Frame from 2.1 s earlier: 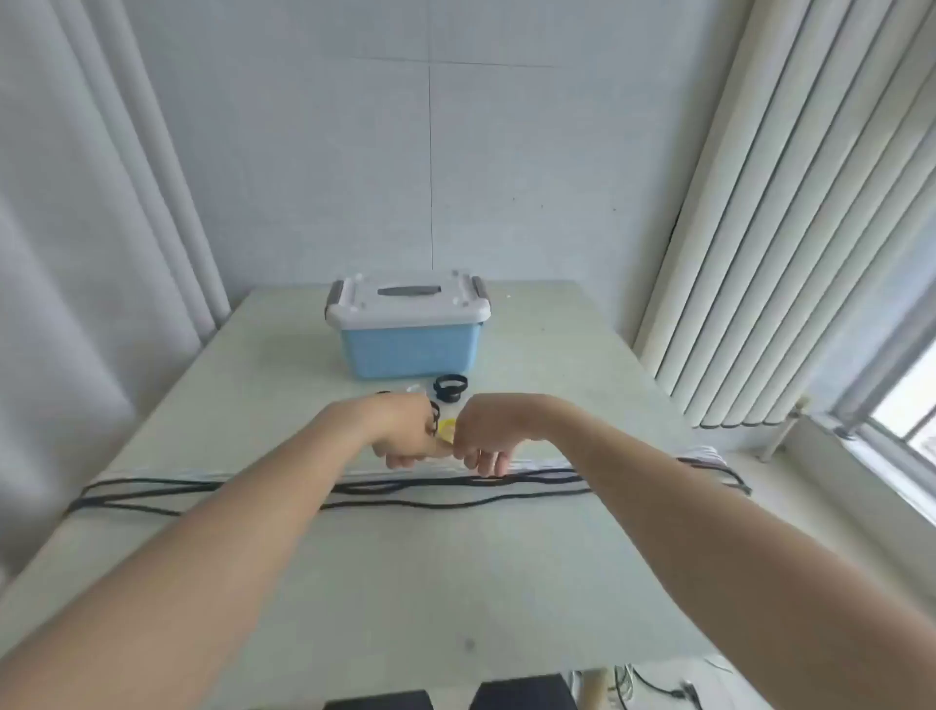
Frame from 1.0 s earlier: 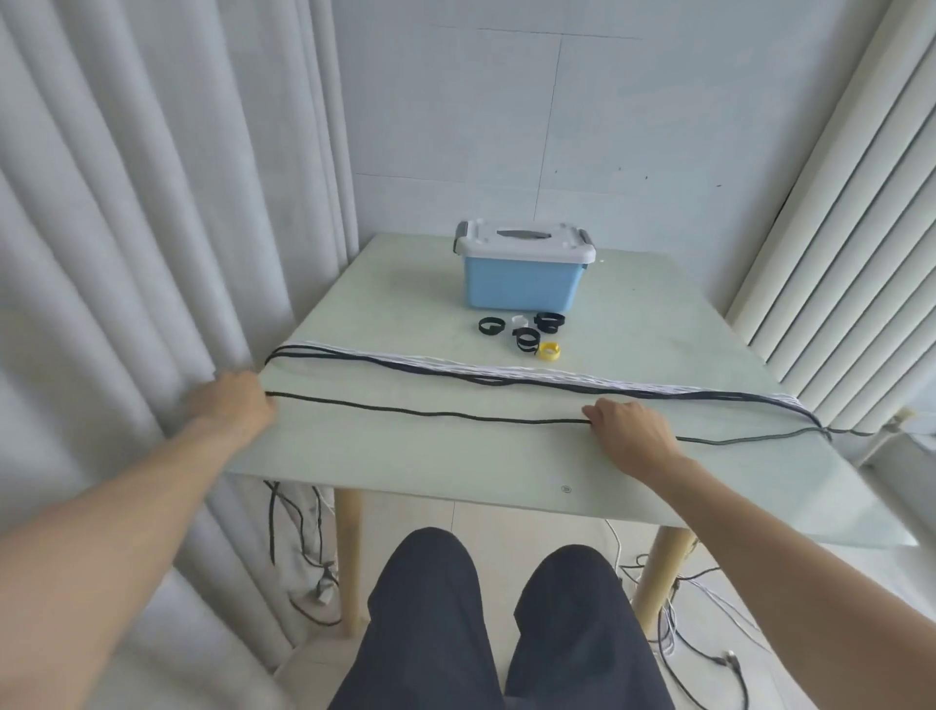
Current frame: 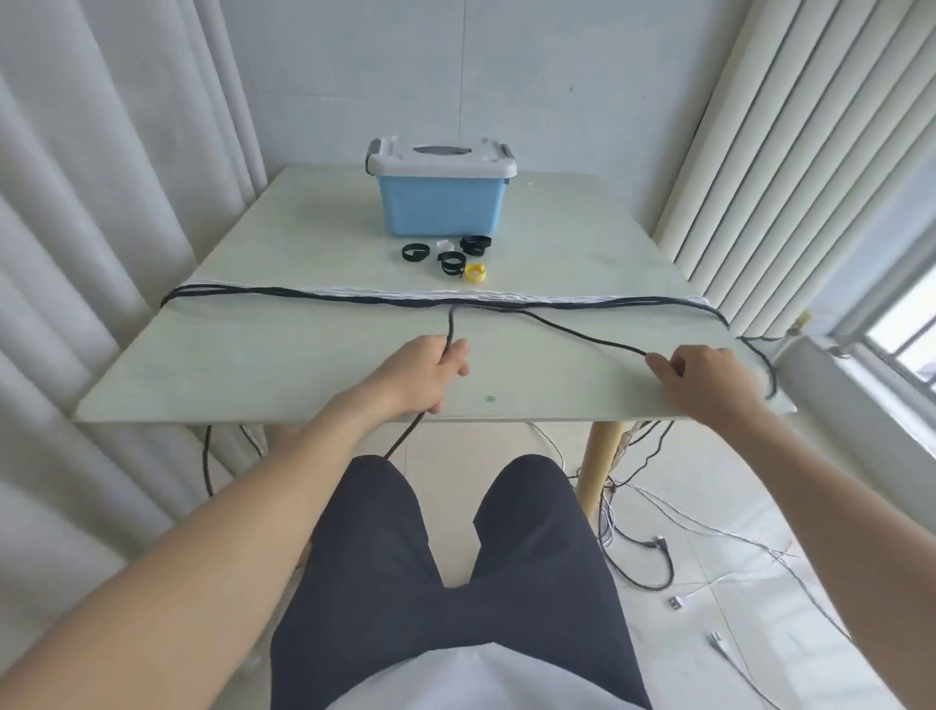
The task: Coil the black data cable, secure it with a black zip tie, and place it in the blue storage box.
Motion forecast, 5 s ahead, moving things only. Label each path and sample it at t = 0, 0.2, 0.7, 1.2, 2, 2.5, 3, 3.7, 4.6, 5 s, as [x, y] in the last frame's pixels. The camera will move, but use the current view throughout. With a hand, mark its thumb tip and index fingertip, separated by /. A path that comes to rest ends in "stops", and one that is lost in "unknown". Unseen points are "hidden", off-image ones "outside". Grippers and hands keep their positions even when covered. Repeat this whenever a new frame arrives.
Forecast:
black data cable: [548, 324] [615, 336] [567, 441] [561, 475] [504, 476] [510, 447] [448, 481] [489, 490] [480, 494] [406, 453]
left hand: [465, 340]/[460, 374] [487, 358]/[482, 382] [577, 445]/[569, 482] [459, 478]/[440, 519] [448, 477]/[448, 509] [426, 467]/[401, 507] [314, 456]/[316, 459] [469, 488]/[486, 520] [434, 451]/[453, 480] [344, 443]/[351, 450]
right hand: [658, 356]/[680, 390] [775, 367]/[782, 411] [572, 453]/[565, 427] [655, 465]/[661, 461] [557, 471]/[562, 452] [588, 417]/[589, 432] [533, 540]/[540, 519] [519, 467]/[531, 486] [512, 454]/[502, 485] [538, 477]/[538, 504]

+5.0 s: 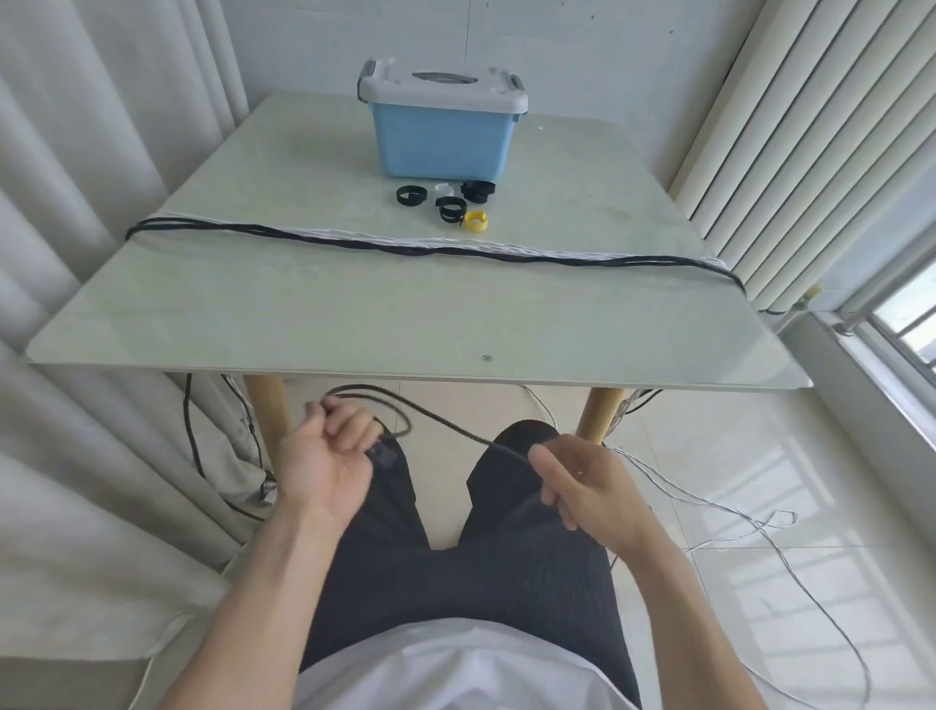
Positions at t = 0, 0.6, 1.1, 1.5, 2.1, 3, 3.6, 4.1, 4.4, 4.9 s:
black data cable: [392, 413] [420, 471] [467, 486] [438, 483] [467, 495] [389, 436] [401, 452] [392, 462] [437, 481] [462, 504]
left hand: [326, 399]/[332, 406] [427, 446]/[434, 433] [471, 456]/[497, 492] [418, 424]/[434, 423] [463, 447]/[501, 487] [334, 423]/[328, 442] [399, 425]/[419, 435] [361, 416]/[382, 410] [449, 463]/[466, 470] [454, 441]/[447, 482]
right hand: [534, 444]/[532, 471] [483, 519]/[479, 524] [486, 442]/[480, 471] [499, 454]/[489, 480] [495, 440]/[511, 462] [525, 483]/[523, 483] [467, 491]/[464, 519] [477, 529]/[491, 563] [477, 461]/[501, 507] [476, 437]/[500, 506]

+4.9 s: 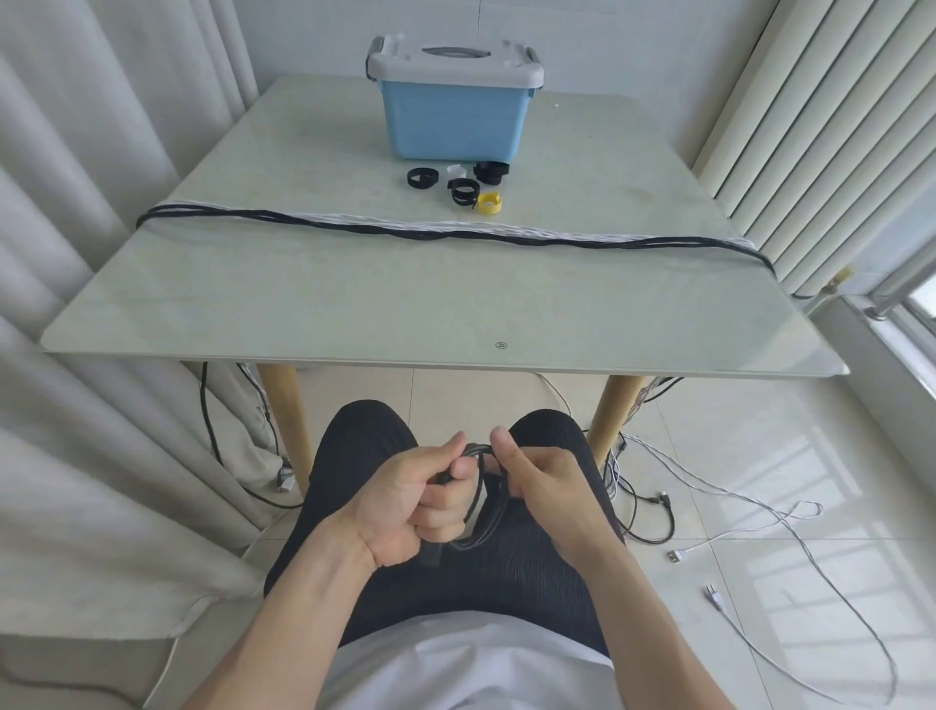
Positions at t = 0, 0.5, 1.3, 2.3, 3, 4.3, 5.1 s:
black data cable: [475, 495] [489, 482] [533, 353] [450, 147] [503, 112] [510, 340] [468, 395]
left hand: [468, 431]/[460, 472] [473, 424]/[478, 462] [475, 308]/[467, 330] [414, 135]/[424, 135] [513, 97]/[523, 104] [494, 263]/[523, 315] [439, 335]/[423, 377]
right hand: [490, 426]/[515, 498] [527, 421]/[531, 455] [563, 308]/[530, 333] [545, 205]/[541, 219] [524, 71]/[531, 82] [547, 223]/[542, 263] [497, 344]/[517, 358]

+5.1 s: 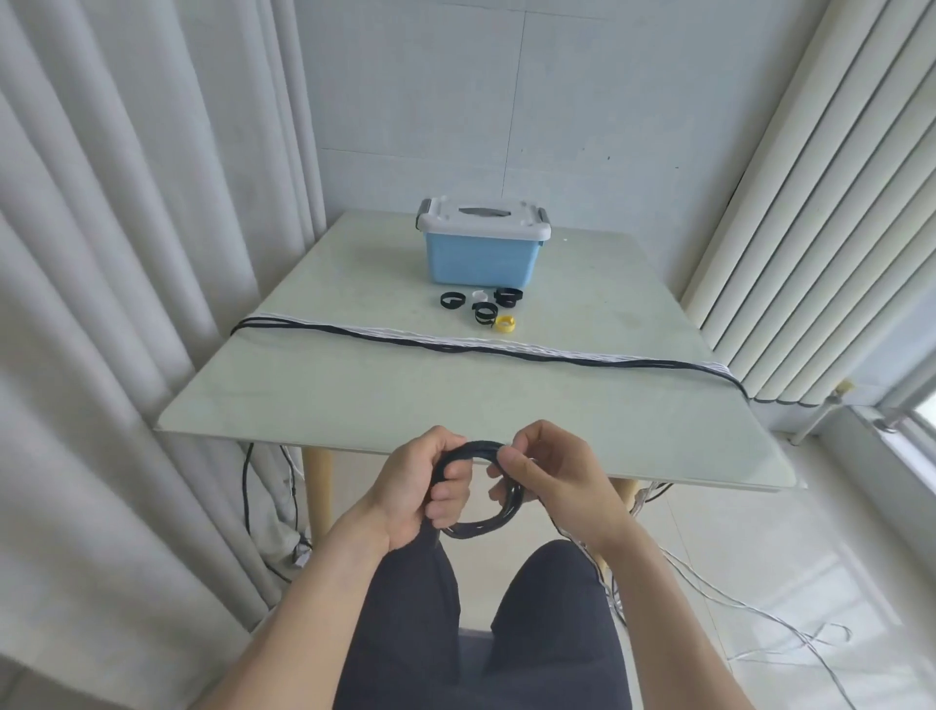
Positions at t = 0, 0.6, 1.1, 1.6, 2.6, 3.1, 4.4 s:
black data cable: [477, 489] [435, 441] [440, 447] [478, 493] [487, 536] [510, 526] [405, 470]
left hand: [457, 441]/[444, 473] [391, 407]/[388, 430] [416, 406]/[424, 411] [491, 480]/[489, 503] [496, 471]/[468, 512] [495, 461]/[511, 493] [345, 434]/[369, 450]
right hand: [501, 451]/[516, 462] [548, 481]/[553, 487] [495, 527]/[499, 551] [503, 505]/[514, 544] [502, 490]/[483, 517] [541, 464]/[535, 510] [578, 527]/[582, 566]

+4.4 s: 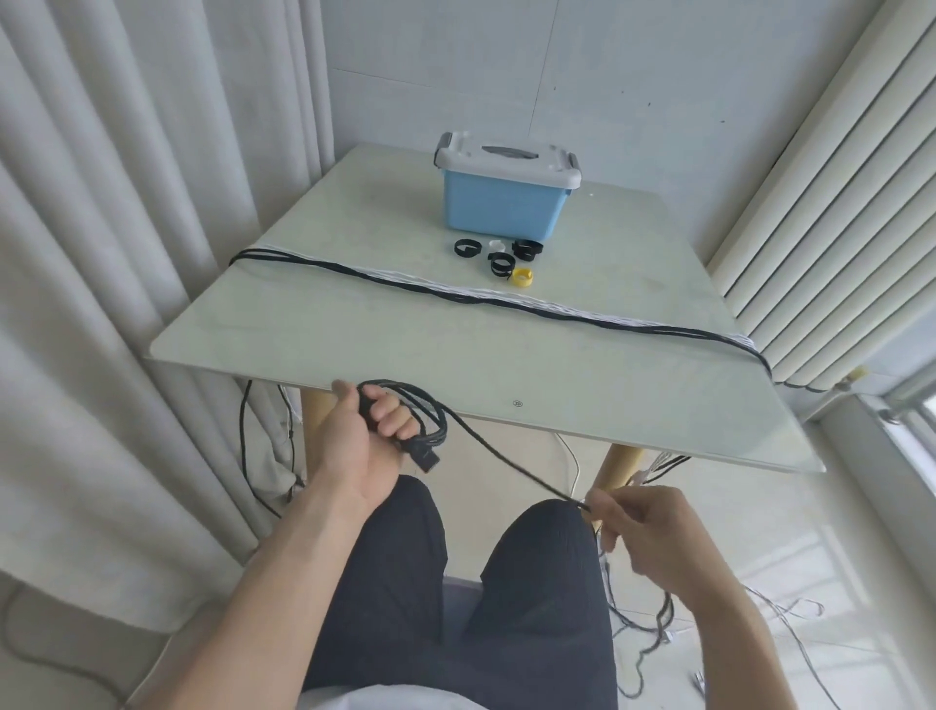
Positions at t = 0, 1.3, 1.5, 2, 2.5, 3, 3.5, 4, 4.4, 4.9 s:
black data cable: [411, 419] [480, 491] [494, 486] [502, 488] [522, 492] [441, 425] [411, 396] [495, 480] [481, 490] [414, 416]
left hand: [349, 376]/[374, 395] [486, 410]/[454, 471] [502, 431]/[468, 460] [492, 422]/[497, 460] [507, 437]/[525, 475] [395, 377]/[398, 405] [439, 379]/[429, 376] [515, 451]/[517, 505] [481, 424]/[462, 471] [399, 378]/[391, 378]
right hand: [588, 491]/[589, 530] [543, 480]/[542, 507] [540, 464]/[504, 473] [546, 448]/[504, 485] [556, 443]/[552, 468] [532, 464]/[523, 484] [500, 507]/[482, 515] [495, 485]/[520, 493] [531, 472]/[551, 500] [525, 503]/[523, 520]

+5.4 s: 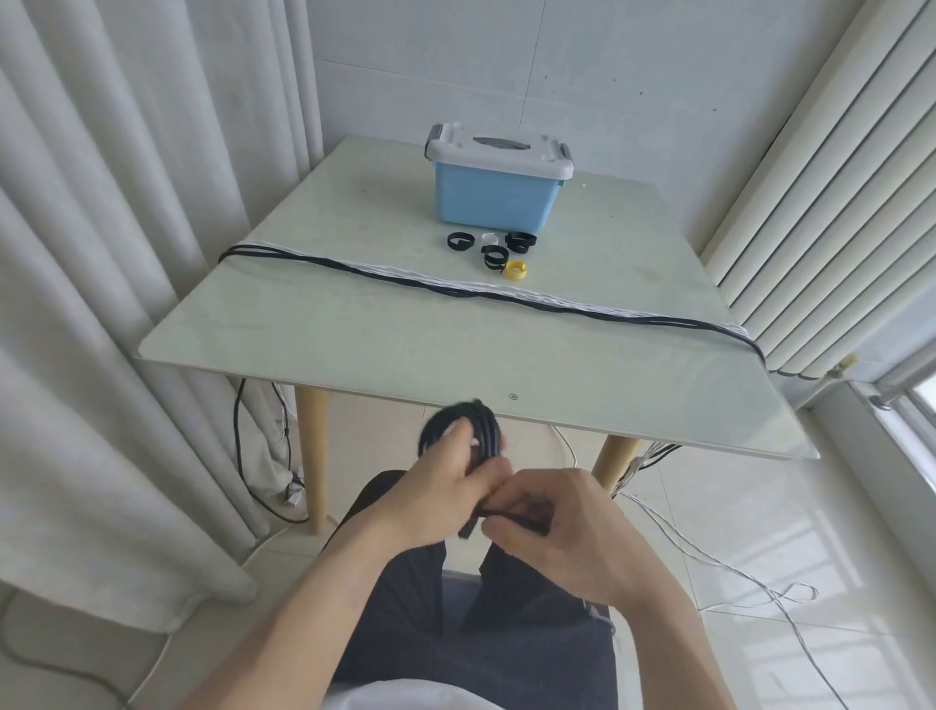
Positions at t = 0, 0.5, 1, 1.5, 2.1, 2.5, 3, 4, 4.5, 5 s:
black data cable: [465, 447] [489, 548] [455, 424] [385, 398] [493, 524] [473, 463] [467, 462] [457, 445] [483, 453] [497, 462]
left hand: [514, 457]/[496, 454] [524, 480]/[495, 539] [409, 363]/[420, 398] [419, 375]/[421, 387] [521, 449]/[501, 516] [443, 391]/[438, 441] [436, 391]/[442, 437] [425, 388]/[421, 433] [478, 415]/[469, 468] [470, 395]/[499, 426]
right hand: [491, 523]/[487, 527] [504, 524]/[548, 497] [537, 463]/[526, 467] [496, 519]/[481, 517] [509, 476]/[527, 469] [526, 445]/[479, 450] [519, 446]/[502, 436] [508, 454]/[482, 469] [509, 438]/[475, 454] [521, 415]/[511, 449]

